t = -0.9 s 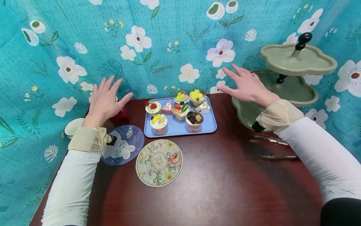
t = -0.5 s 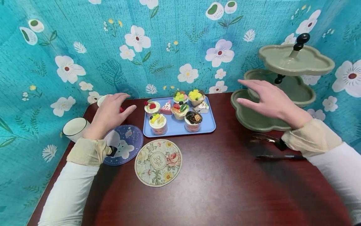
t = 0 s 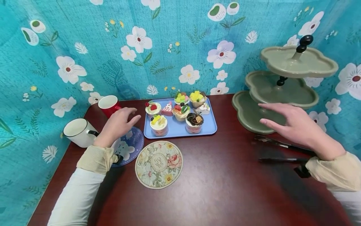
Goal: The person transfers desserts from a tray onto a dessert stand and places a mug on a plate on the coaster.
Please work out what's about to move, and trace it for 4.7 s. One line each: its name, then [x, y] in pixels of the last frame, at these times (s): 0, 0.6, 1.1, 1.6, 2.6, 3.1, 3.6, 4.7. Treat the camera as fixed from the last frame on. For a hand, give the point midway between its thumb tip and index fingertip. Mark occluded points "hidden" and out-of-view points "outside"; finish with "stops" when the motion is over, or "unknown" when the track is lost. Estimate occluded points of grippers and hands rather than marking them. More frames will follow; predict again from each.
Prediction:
metal tongs with black handle: [287, 152] [287, 152] [287, 152] [287, 152] [284, 150] [285, 150] [283, 150] [276, 141]
left hand: [140, 114] [145, 122] [147, 125] stops
right hand: [263, 114] [278, 127] [287, 141] [291, 151] [291, 153] [291, 153] [290, 153] [285, 147]

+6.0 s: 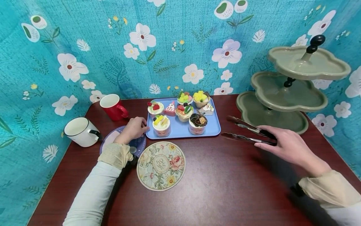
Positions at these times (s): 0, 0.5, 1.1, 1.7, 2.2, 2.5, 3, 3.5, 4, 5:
metal tongs with black handle: [253, 133] [239, 131] [228, 129] [221, 129] [218, 128] [216, 128] stops
right hand: [260, 137] [247, 135] [237, 133] [231, 132] [228, 132] [226, 131] [223, 131] stops

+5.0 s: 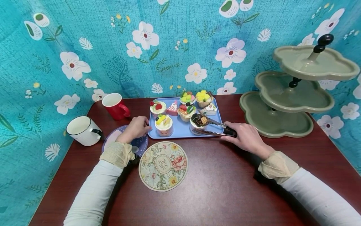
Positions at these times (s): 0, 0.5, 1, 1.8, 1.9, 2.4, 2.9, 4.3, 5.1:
metal tongs with black handle: [216, 128] [217, 128] [219, 128] [222, 128] [223, 128] [226, 126] [230, 124] [254, 117] [261, 116]
chocolate-topped cupcake: [199, 122] [200, 123] [202, 122] [204, 122] [205, 121] [208, 120] [213, 116] [236, 109] [245, 106]
right hand: [225, 131] [228, 131] [229, 131] [232, 130] [232, 130] [236, 130] [241, 129] [264, 122] [271, 120]

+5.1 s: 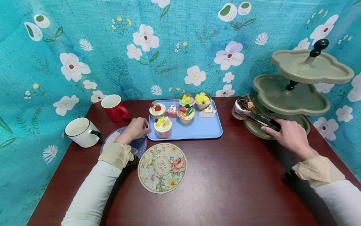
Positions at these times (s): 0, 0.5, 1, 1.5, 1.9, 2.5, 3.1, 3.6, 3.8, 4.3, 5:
metal tongs with black handle: [259, 117] [263, 116] [266, 114] [268, 114] [267, 114] [268, 114] [267, 115] [268, 115] [268, 115] [270, 115] [279, 120]
chocolate-topped cupcake: [243, 108] [249, 106] [253, 105] [256, 104] [256, 104] [255, 105] stops
right hand: [269, 122] [275, 121] [278, 121] [280, 121] [280, 120] [281, 121] [280, 121] [280, 122] [280, 122] [282, 121] [294, 130]

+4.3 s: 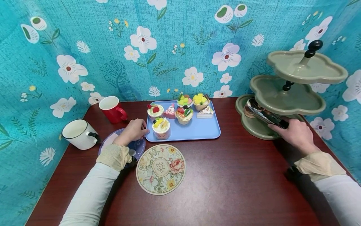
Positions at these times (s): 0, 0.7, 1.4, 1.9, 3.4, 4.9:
metal tongs with black handle: [267, 115] [276, 119] [282, 127] [273, 130] [209, 133] [181, 132]
right hand: [279, 121] [290, 129] [295, 132] [282, 134] [219, 136] [191, 134]

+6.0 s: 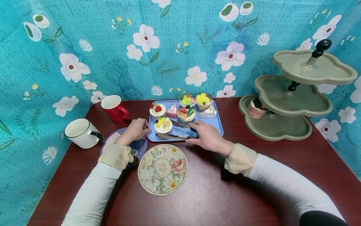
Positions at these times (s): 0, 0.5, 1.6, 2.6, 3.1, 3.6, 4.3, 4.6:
metal tongs with black handle: [179, 131] [179, 131] [178, 131] [182, 131] [186, 130] [191, 128] [197, 128] [200, 128]
cream cupcake with yellow fruit and blueberry: [164, 127] [164, 127] [162, 127] [165, 127] [169, 126] [174, 124] [180, 123] [182, 124]
right hand: [190, 132] [189, 133] [189, 133] [193, 132] [197, 132] [202, 130] [209, 131] [211, 131]

